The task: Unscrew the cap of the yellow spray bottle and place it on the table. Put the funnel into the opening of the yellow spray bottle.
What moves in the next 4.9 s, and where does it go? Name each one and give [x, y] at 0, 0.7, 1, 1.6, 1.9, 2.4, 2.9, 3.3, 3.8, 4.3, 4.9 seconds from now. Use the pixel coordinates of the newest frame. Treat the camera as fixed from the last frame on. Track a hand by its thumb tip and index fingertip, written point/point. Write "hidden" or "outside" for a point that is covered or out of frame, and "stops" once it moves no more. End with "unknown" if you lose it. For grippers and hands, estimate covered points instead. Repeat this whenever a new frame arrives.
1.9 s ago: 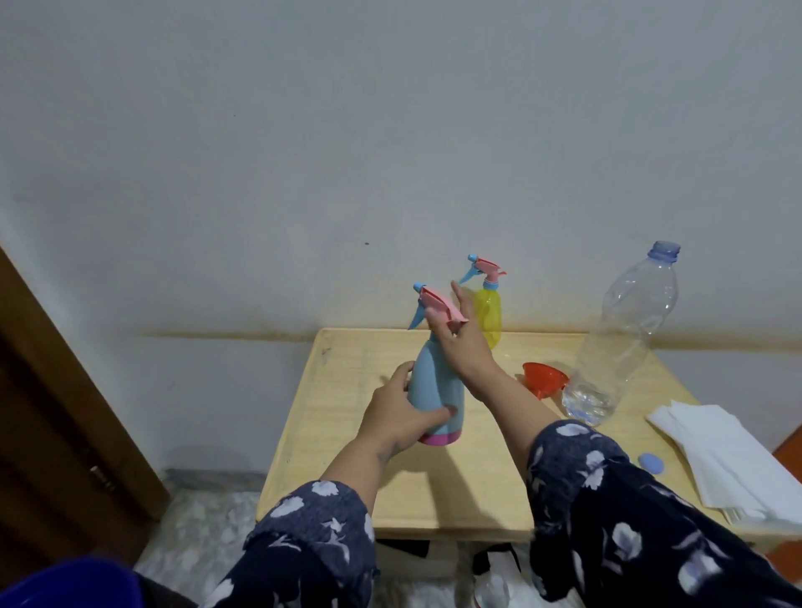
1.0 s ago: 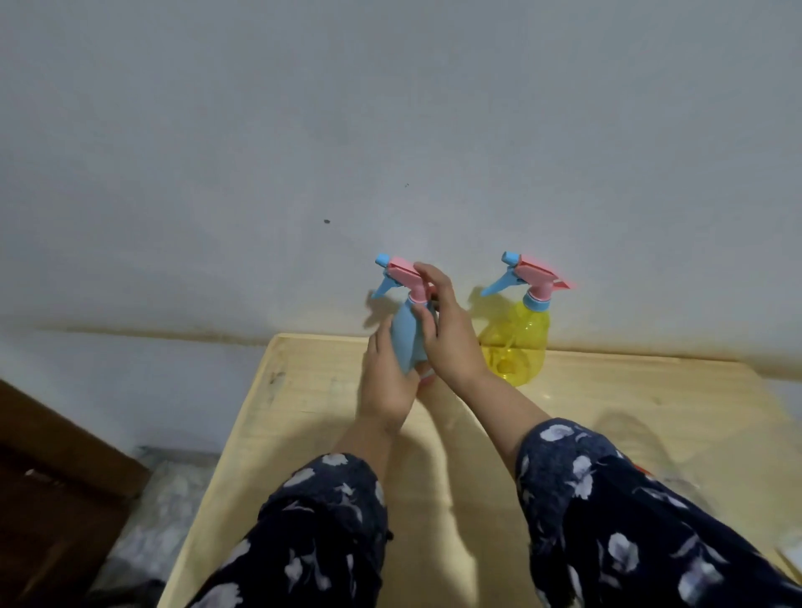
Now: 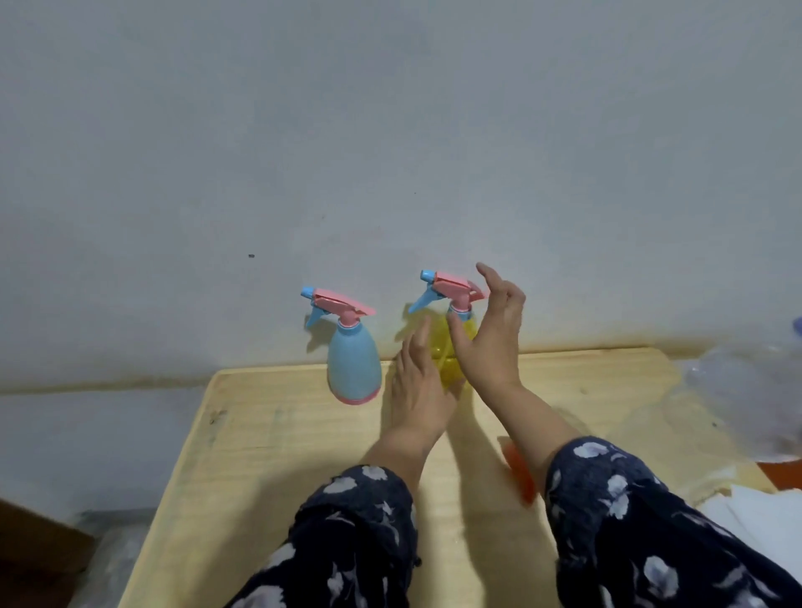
yellow translucent bottle: [449, 346] [419, 380] [384, 484] outside outside outside outside [311, 559] [331, 499] [355, 471] [359, 467]
pink and blue spray nozzle with tube: [452, 290] [409, 306] [359, 380] [308, 487] [314, 502] [316, 519] [392, 425] [488, 314] [473, 451] [458, 466] [462, 466]
red funnel: [518, 469] [518, 469] [518, 469] [518, 469] [518, 469] [518, 469] [518, 469] [518, 469] [518, 469] [518, 469] [501, 440]
left hand: [460, 378]/[428, 318] [446, 408]/[373, 330] [411, 507]/[306, 410] outside/[236, 529] outside/[233, 548] outside/[234, 563] outside/[330, 545] outside/[288, 509] [360, 540]/[311, 446] [388, 503]/[341, 416] [394, 496]/[347, 412]
right hand: [456, 313]/[477, 266] [403, 332]/[423, 283] [362, 410]/[368, 345] [312, 539]/[318, 449] [311, 560]/[317, 465] [329, 593]/[318, 486] [395, 488]/[412, 400] [481, 368]/[515, 305] [486, 482]/[492, 442] [484, 460]/[492, 432] [498, 433]/[507, 414]

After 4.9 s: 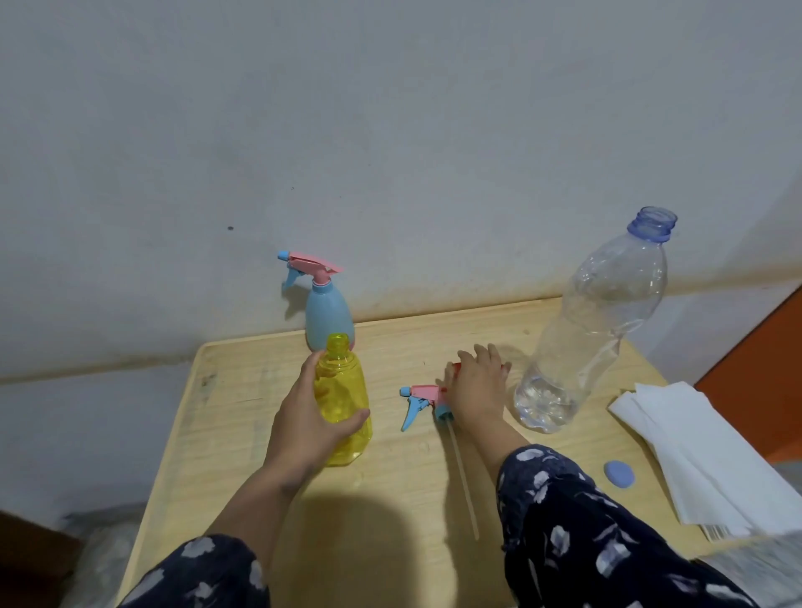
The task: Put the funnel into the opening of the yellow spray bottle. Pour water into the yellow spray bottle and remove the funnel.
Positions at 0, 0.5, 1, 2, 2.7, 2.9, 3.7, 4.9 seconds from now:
yellow translucent bottle: [341, 401] [348, 400] [365, 426] [360, 488] [364, 495] [365, 498] [369, 504] [370, 503]
red funnel: [457, 369] [465, 368] [401, 324] [349, 440] stops
large clear plastic water bottle: [595, 323] [595, 323] [595, 323] [595, 323] [584, 322] [568, 323] [605, 484] [656, 457]
left hand: [370, 410]/[326, 348] [376, 410]/[329, 348] [395, 441]/[352, 365] [393, 502]/[332, 431] [395, 509]/[326, 473] [396, 513]/[326, 474] [392, 520]/[322, 467] [393, 525]/[325, 469]
right hand: [454, 363]/[462, 349] [449, 359]/[474, 332] [390, 305]/[425, 279] [532, 411]/[577, 374] [548, 346]/[652, 292] [539, 343]/[635, 279] [572, 529]/[516, 413] [610, 505]/[499, 408]

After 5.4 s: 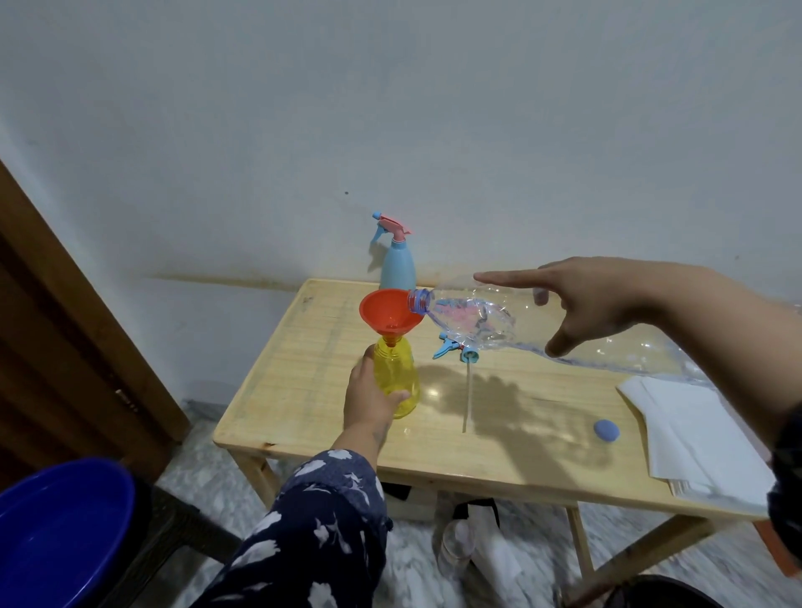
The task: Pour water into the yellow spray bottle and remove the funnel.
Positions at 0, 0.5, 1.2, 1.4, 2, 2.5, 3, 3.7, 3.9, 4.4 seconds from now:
red funnel: [390, 313] [390, 313] [390, 313] [390, 313] [390, 313] [390, 313] [390, 313] [390, 313] [390, 313] [388, 294]
large clear plastic water bottle: [583, 328] [587, 323] [589, 315] [589, 315] [579, 343] [532, 356] [585, 286] [588, 276] stops
right hand: [542, 347]/[474, 268] [542, 343]/[470, 264] [544, 335]/[469, 261] [547, 338]/[469, 265] [534, 360]/[475, 278] [501, 365]/[533, 276] [552, 300]/[637, 254] [477, 346]/[526, 312] [397, 345]/[447, 296] [365, 305]/[424, 283]

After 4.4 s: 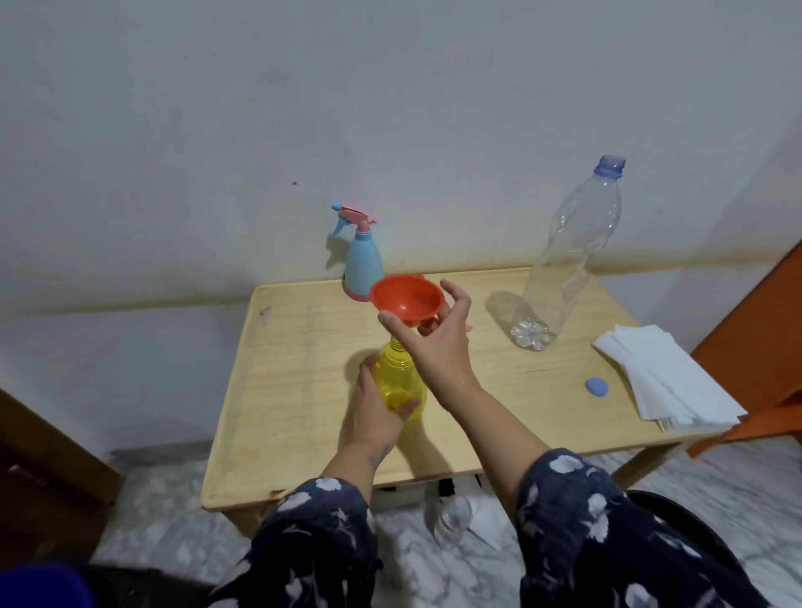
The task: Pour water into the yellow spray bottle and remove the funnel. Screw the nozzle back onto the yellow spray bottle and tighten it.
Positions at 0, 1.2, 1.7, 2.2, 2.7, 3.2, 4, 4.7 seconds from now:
yellow translucent bottle: [399, 379] [392, 311] [371, 328] [378, 344] [381, 336] [385, 301] [397, 325] [400, 338]
pink and blue spray nozzle with tube: [441, 331] [441, 331] [431, 323] [427, 168] [416, 152] [389, 205] [418, 239] [419, 246]
red funnel: [407, 301] [469, 299] [485, 302] stops
left hand: [422, 396]/[380, 354] [411, 318]/[374, 285] [390, 335]/[354, 300] [397, 354]/[365, 315] [401, 344]/[370, 298] [411, 304]/[369, 263] [418, 338]/[383, 290] [426, 341]/[385, 295]
right hand: [380, 317]/[434, 281] [453, 306]/[459, 297] [441, 324]/[440, 306] [425, 182]/[439, 160] [411, 169]/[430, 144] [383, 225]/[399, 196] [382, 259]/[397, 214] [390, 269]/[397, 228]

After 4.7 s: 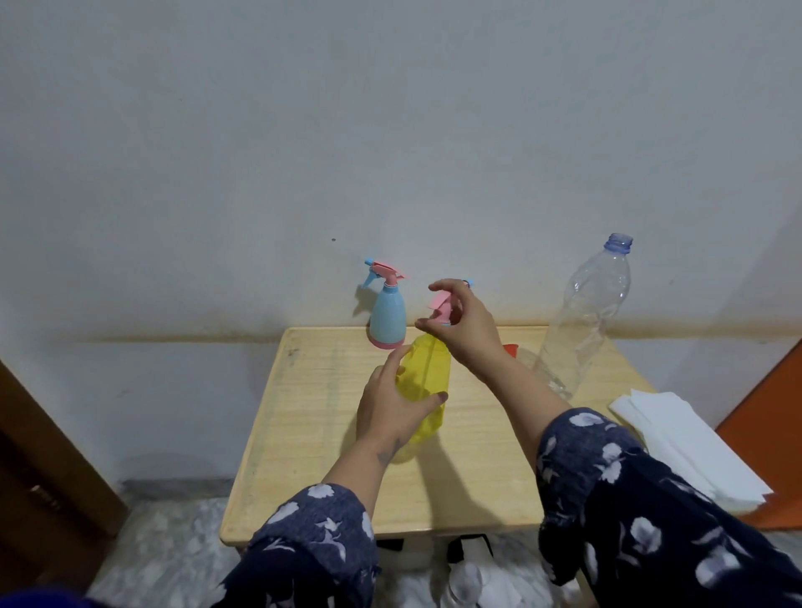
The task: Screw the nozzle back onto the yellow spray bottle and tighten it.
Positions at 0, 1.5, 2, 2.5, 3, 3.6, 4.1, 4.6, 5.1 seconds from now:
yellow translucent bottle: [422, 386] [487, 488] outside outside outside [504, 472] [462, 350] [444, 311] [443, 309]
pink and blue spray nozzle with tube: [444, 303] [509, 376] [617, 516] [577, 546] [534, 512] [514, 376] [461, 282] [446, 264] [445, 261]
left hand: [447, 391]/[411, 345] [478, 463]/[453, 427] [441, 520]/[428, 500] [441, 528]/[430, 509] [438, 515]/[423, 496] [529, 481]/[465, 441] [469, 365]/[442, 333] [444, 326]/[431, 303] [441, 334]/[420, 301]
right hand: [417, 323]/[426, 287] [489, 370]/[508, 340] [586, 488]/[572, 480] [537, 510]/[523, 511] [498, 481]/[483, 476] [481, 399]/[491, 359] [451, 330]/[462, 308] [440, 305]/[445, 288] [445, 303]/[459, 282]

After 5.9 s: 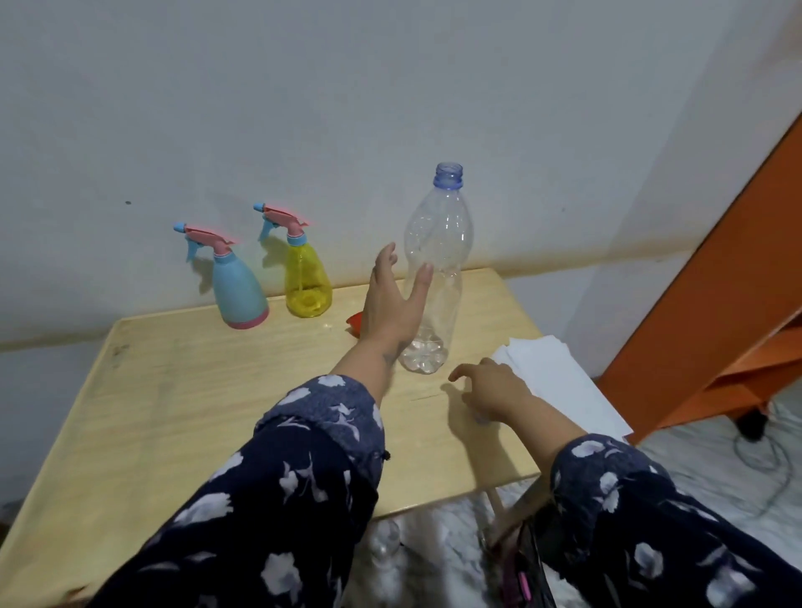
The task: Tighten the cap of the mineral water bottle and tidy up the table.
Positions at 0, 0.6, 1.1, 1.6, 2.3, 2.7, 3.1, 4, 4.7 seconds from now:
red funnel: [356, 325] [356, 325] [356, 325] [356, 325] [356, 325] [356, 325] [370, 323] [400, 289] [432, 280]
large clear plastic water bottle: [435, 271] [435, 272] [436, 276] [433, 278] [435, 278] [436, 274] [438, 273] [481, 208] [477, 203]
blue bottle cap: hidden [498, 336] [464, 155] [458, 160] [464, 168] [457, 169] [445, 172] [506, 109] [506, 117]
left hand: [428, 265]/[393, 244] [452, 270]/[409, 235] [448, 273]/[410, 235] [446, 274]/[406, 236] [451, 271]/[411, 240] [418, 325]/[392, 271] [375, 325]/[333, 324] [422, 295]/[382, 273] [447, 285]/[420, 264]
right hand: [461, 387]/[450, 378] [490, 332]/[481, 323] [458, 163]/[439, 149] [432, 170]/[431, 170] [425, 171]/[448, 176] [424, 240]/[463, 205] [398, 324]/[459, 274] [451, 255]/[494, 218] [457, 247]/[494, 212]

